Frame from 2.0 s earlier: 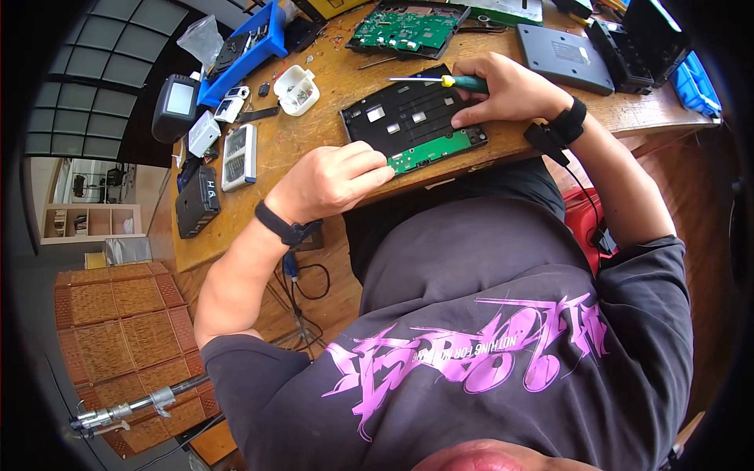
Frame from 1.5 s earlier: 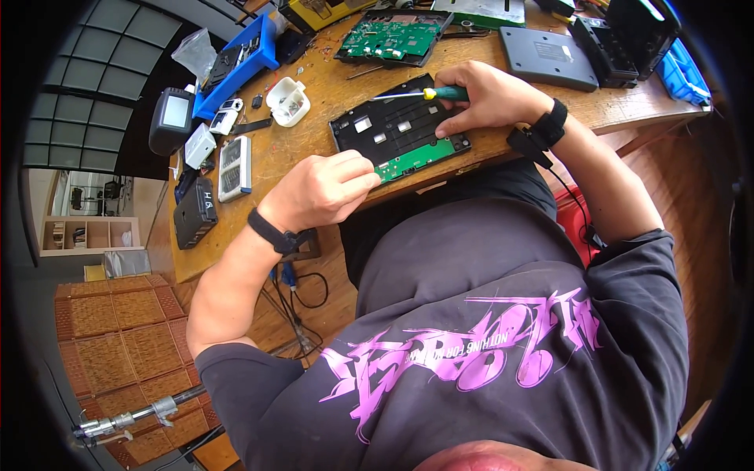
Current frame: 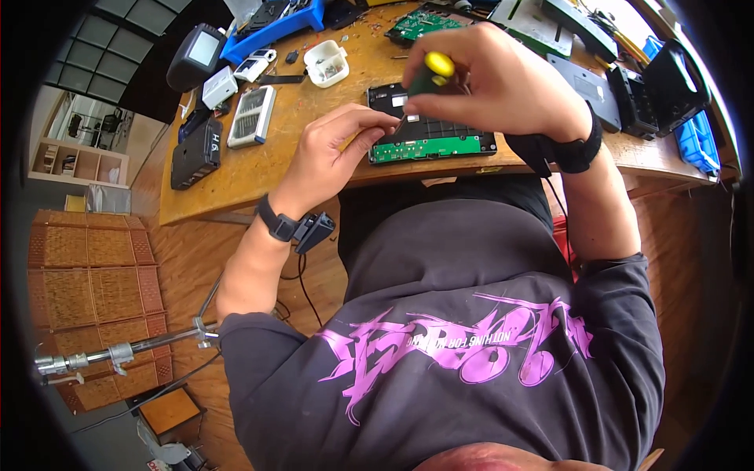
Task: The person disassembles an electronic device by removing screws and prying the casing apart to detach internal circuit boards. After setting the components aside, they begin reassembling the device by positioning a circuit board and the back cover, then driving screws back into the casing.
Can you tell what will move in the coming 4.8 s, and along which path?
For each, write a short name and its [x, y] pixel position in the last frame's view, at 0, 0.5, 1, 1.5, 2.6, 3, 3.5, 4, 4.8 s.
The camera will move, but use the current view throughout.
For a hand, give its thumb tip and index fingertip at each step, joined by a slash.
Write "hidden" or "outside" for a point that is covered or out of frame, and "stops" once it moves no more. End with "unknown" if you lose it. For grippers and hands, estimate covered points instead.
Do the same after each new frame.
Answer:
green and yellow screwdriver: [423, 86] [380, 104] [377, 107] [372, 109] [368, 105] [367, 106] [365, 108] [375, 107] [377, 107]
left hand: [382, 133]/[388, 120] [389, 149]/[389, 140] [393, 150]/[391, 141] [392, 153]/[390, 145] [398, 152]/[393, 142] [396, 150]/[392, 138] [396, 148]/[391, 139] [396, 146]/[394, 137] [390, 149]/[389, 127]
right hand: [420, 105]/[426, 80] [377, 125]/[400, 99] [376, 124]/[393, 101] [370, 127]/[384, 101] [358, 119]/[354, 91] [350, 108]/[332, 99] [355, 106]/[363, 81] [356, 118]/[343, 104] [354, 118]/[353, 104]

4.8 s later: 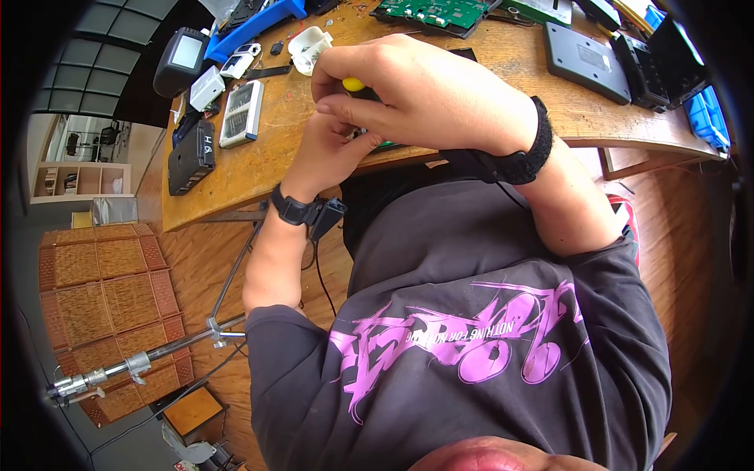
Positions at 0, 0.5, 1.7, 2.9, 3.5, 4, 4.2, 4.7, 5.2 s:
green and yellow screwdriver: [360, 92] [365, 92] [362, 100] [435, 84] [434, 95] stops
left hand: [384, 134]/[381, 111] [390, 132]/[384, 112] [380, 138]/[374, 124] [386, 140]/[390, 134] [376, 113]/[368, 107] [296, 43]/[289, 47] [303, 49]/[298, 51] [304, 62]/[303, 62] [305, 68]/[307, 65]
right hand: [336, 107]/[334, 91] [338, 101]/[334, 82] [342, 115]/[344, 91] [428, 100]/[428, 78] [438, 121]/[434, 97] stops

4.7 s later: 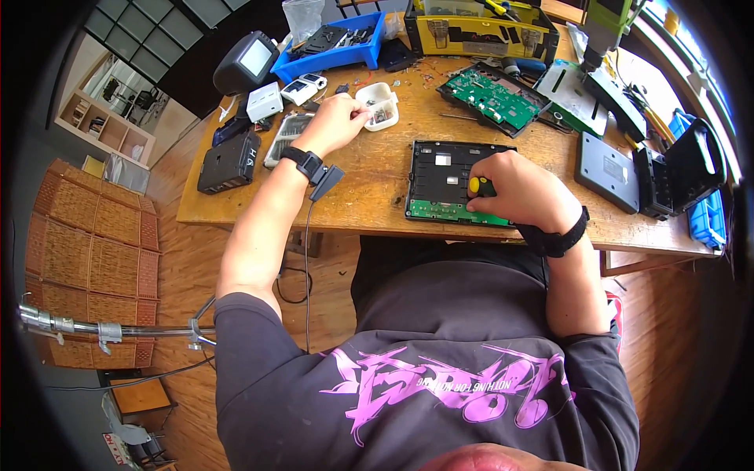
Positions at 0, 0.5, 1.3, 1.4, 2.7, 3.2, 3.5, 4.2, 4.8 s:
green and yellow screwdriver: [481, 186] [481, 187] [480, 188] [480, 188] [512, 170] [533, 110] [514, 106] [521, 122] [530, 123]
left hand: [368, 115]/[366, 114] [367, 120]/[368, 118] [370, 117]/[373, 114] [370, 117]/[373, 114] [420, 221]/[427, 198] [422, 177]/[423, 164] [413, 105]/[400, 81] [405, 70]/[411, 60] [409, 64]/[413, 54]
right hand: [475, 206]/[479, 187] [476, 206]/[479, 187] [476, 207]/[477, 186] [477, 208]/[477, 188] [500, 186]/[504, 168] [509, 115]/[517, 103] [500, 115]/[508, 99] [509, 129]/[511, 108] [509, 127]/[512, 106]

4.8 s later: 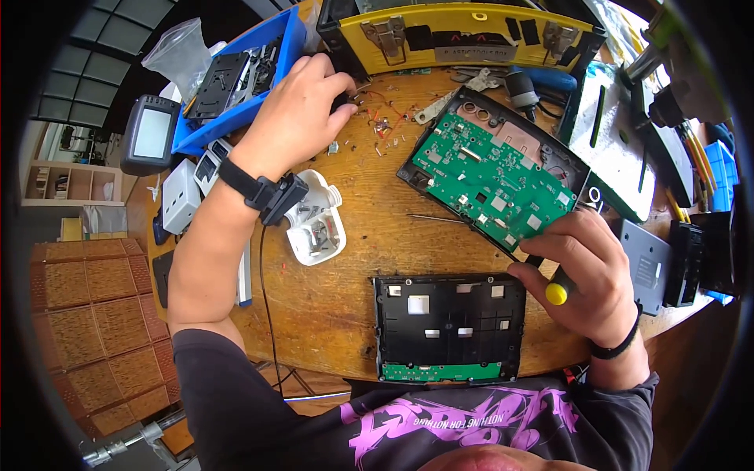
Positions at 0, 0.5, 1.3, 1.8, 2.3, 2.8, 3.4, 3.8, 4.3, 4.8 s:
green and yellow screwdriver: [557, 286] [555, 280] [607, 280] [570, 237] [545, 255] [537, 254] [542, 243] [566, 257] [512, 340] [473, 363]
small silver screw: hidden hidden [406, 221] [421, 255] [436, 247] [447, 256] [447, 248] [469, 273] [432, 352] [415, 373]
left hand: [346, 107]/[349, 87] [356, 97]/[353, 95] [390, 224]/[395, 207] [405, 257]/[414, 248] [425, 250]/[426, 214] [434, 258]/[434, 213] [409, 268]/[416, 234] [376, 366]/[388, 351] [382, 394]/[391, 382] [391, 380]/[396, 375]
right hand: [522, 272]/[535, 250] [526, 269]/[537, 248] [649, 306]/[613, 235] [639, 200]/[601, 211] [568, 265]/[576, 231] [557, 266]/[568, 232] [579, 249]/[571, 220] [609, 264]/[591, 227] [535, 373]/[544, 317] [489, 397]/[504, 339]

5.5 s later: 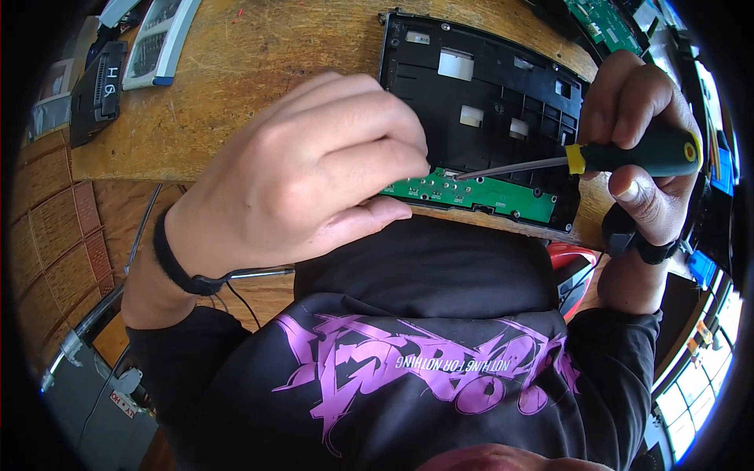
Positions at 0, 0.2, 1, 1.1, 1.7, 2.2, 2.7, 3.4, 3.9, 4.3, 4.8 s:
green and yellow screwdriver: [575, 159] [580, 160] [580, 159] [581, 158] [584, 177] [571, 184] [579, 169] [558, 183] [551, 181] [547, 182] [538, 187]
small silver screw: [451, 178] [455, 178] [454, 182] [454, 182] [454, 194] [447, 199] [454, 186] [441, 201] [436, 199] [434, 199] [430, 203]
left hand: [387, 212]/[414, 173] [372, 214]/[402, 167] [378, 216]/[400, 174] [376, 214]/[403, 174] [388, 206]/[399, 181] [383, 209]/[398, 186] [387, 201]/[388, 187] [389, 201]/[392, 185] [395, 205]/[405, 185] [393, 201]/[394, 188] [396, 195]/[397, 184]
right hand: [618, 231]/[619, 138] [625, 225]/[625, 137] [614, 223]/[627, 132] [616, 226]/[629, 135] [620, 252]/[635, 164] [605, 269]/[625, 176] [620, 242]/[628, 151] [588, 272]/[604, 160] [582, 264]/[600, 162] [572, 260]/[594, 161] [540, 258]/[576, 166]

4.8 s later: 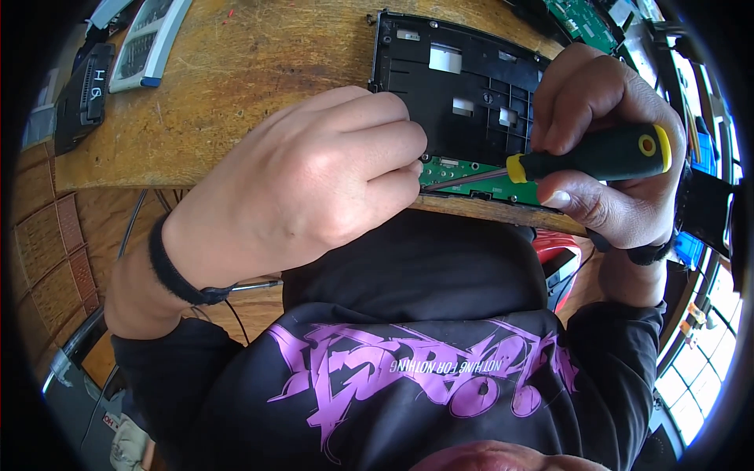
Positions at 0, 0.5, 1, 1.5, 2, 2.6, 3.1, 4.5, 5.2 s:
green and yellow screwdriver: [527, 167] [524, 160] [516, 188] [507, 223] [508, 234] [537, 209] [561, 198] [553, 254] [566, 295]
left hand: [384, 192]/[386, 178] [383, 196]/[388, 180] [378, 198]/[393, 176] [383, 203]/[398, 179] [384, 198]/[400, 179] [370, 204]/[403, 171] [377, 208]/[404, 171] [390, 210]/[403, 184] [393, 211]/[408, 189]
right hand: [535, 236]/[561, 146] [520, 202]/[559, 128] [511, 273]/[561, 158] [526, 289]/[544, 245] [523, 334]/[561, 265] [573, 289]/[617, 215] [635, 241]/[648, 144] [487, 303]/[582, 223] [503, 317]/[581, 273]

